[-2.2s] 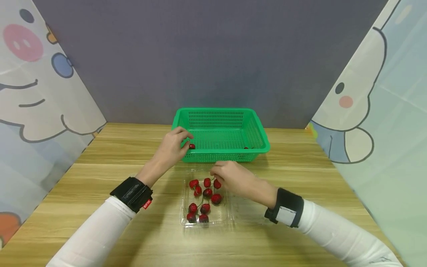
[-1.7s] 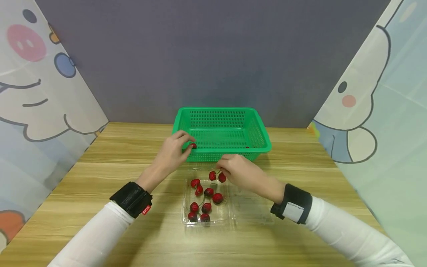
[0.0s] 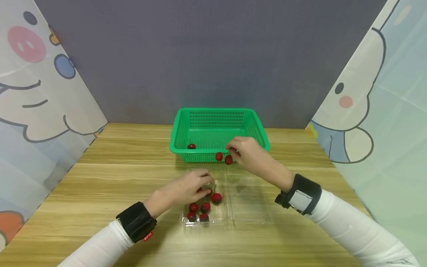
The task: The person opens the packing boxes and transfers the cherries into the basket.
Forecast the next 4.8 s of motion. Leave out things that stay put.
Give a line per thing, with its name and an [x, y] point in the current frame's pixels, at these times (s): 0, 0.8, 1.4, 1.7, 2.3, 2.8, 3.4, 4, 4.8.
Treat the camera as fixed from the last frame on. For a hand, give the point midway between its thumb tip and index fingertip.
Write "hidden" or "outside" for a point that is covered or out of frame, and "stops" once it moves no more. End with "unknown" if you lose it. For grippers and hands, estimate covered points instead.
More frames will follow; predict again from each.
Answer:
pair of red cherries: [224, 158] [229, 146] [238, 137] [241, 135] [244, 136] [242, 145] stops
left hand: [211, 193] [210, 201] [211, 202] [212, 203] [212, 205] [212, 205] [212, 204] [213, 201] [211, 193]
right hand: [227, 152] [234, 137] [244, 128] [246, 127] [248, 127] [247, 129] [244, 132] [241, 136] [234, 144]

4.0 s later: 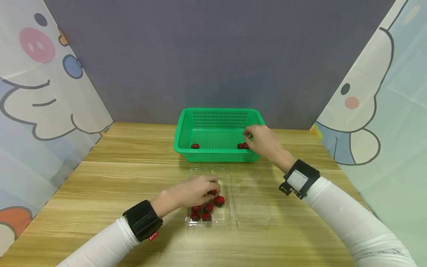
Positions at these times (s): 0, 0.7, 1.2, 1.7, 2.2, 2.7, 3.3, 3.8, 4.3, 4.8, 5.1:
pair of red cherries: [216, 197] [213, 191] [210, 182] [206, 172] [205, 161] [205, 157] [203, 152] [201, 147] [199, 143] [194, 141] [194, 141]
left hand: [216, 200] [214, 193] [209, 185] [206, 174] [204, 163] [204, 158] [202, 152] [199, 147] [196, 142] [194, 139] [193, 139]
right hand: [244, 136] [238, 144] [231, 157] [227, 168] [218, 183] [211, 196] [208, 204] [206, 213] [207, 215] stops

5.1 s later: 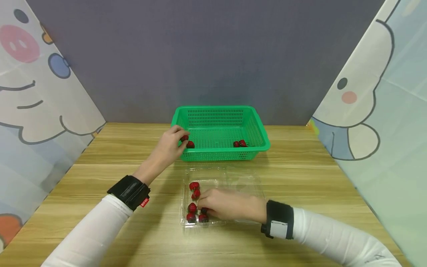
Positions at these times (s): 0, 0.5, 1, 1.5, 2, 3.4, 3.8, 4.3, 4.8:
pair of red cherries: [198, 209] [198, 209] [198, 209] [199, 207] [200, 204] [202, 189] [207, 177] [216, 161] [223, 152]
left hand: [187, 139] [187, 138] [187, 140] [188, 147] [191, 151] [190, 158] [187, 158] [198, 174] [213, 201]
right hand: [202, 218] [202, 218] [202, 218] [203, 216] [203, 209] [205, 191] [210, 179] [220, 163] [227, 152]

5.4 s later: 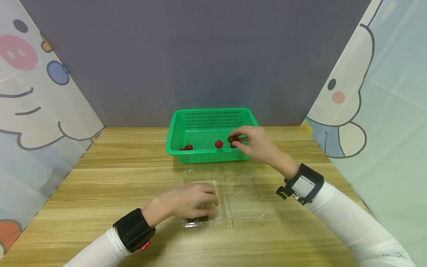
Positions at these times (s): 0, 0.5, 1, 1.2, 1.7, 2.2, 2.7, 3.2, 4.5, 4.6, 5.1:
pair of red cherries: [225, 142] [231, 134] [236, 134] [237, 135] [240, 133] [243, 132] [232, 142] stops
pair of red cherries: [197, 219] [199, 215] [200, 212] [200, 210] [200, 209] [201, 209] [201, 207] [201, 197] [195, 170] [194, 168] [191, 157]
right hand: [231, 142] [237, 133] [239, 133] [241, 133] [243, 132] [246, 131] [243, 132] [232, 136] [212, 172] [211, 175] [201, 189]

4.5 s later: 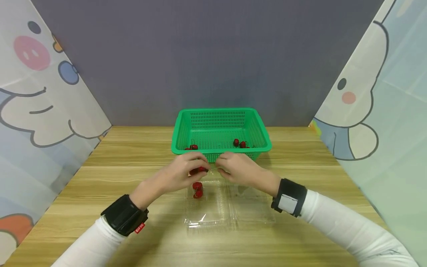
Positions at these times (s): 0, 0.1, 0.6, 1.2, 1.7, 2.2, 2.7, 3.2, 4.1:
pair of red cherries: [199, 170] [198, 168] [195, 157] [193, 148] [191, 144] [193, 147] stops
left hand: [206, 176] [205, 173] [202, 160] [197, 149] [195, 145] [197, 144] [196, 148] [198, 151] [198, 155]
right hand: [216, 172] [215, 176] [205, 189] [192, 202] [192, 206] [195, 211] [194, 203] [192, 199] [197, 201]

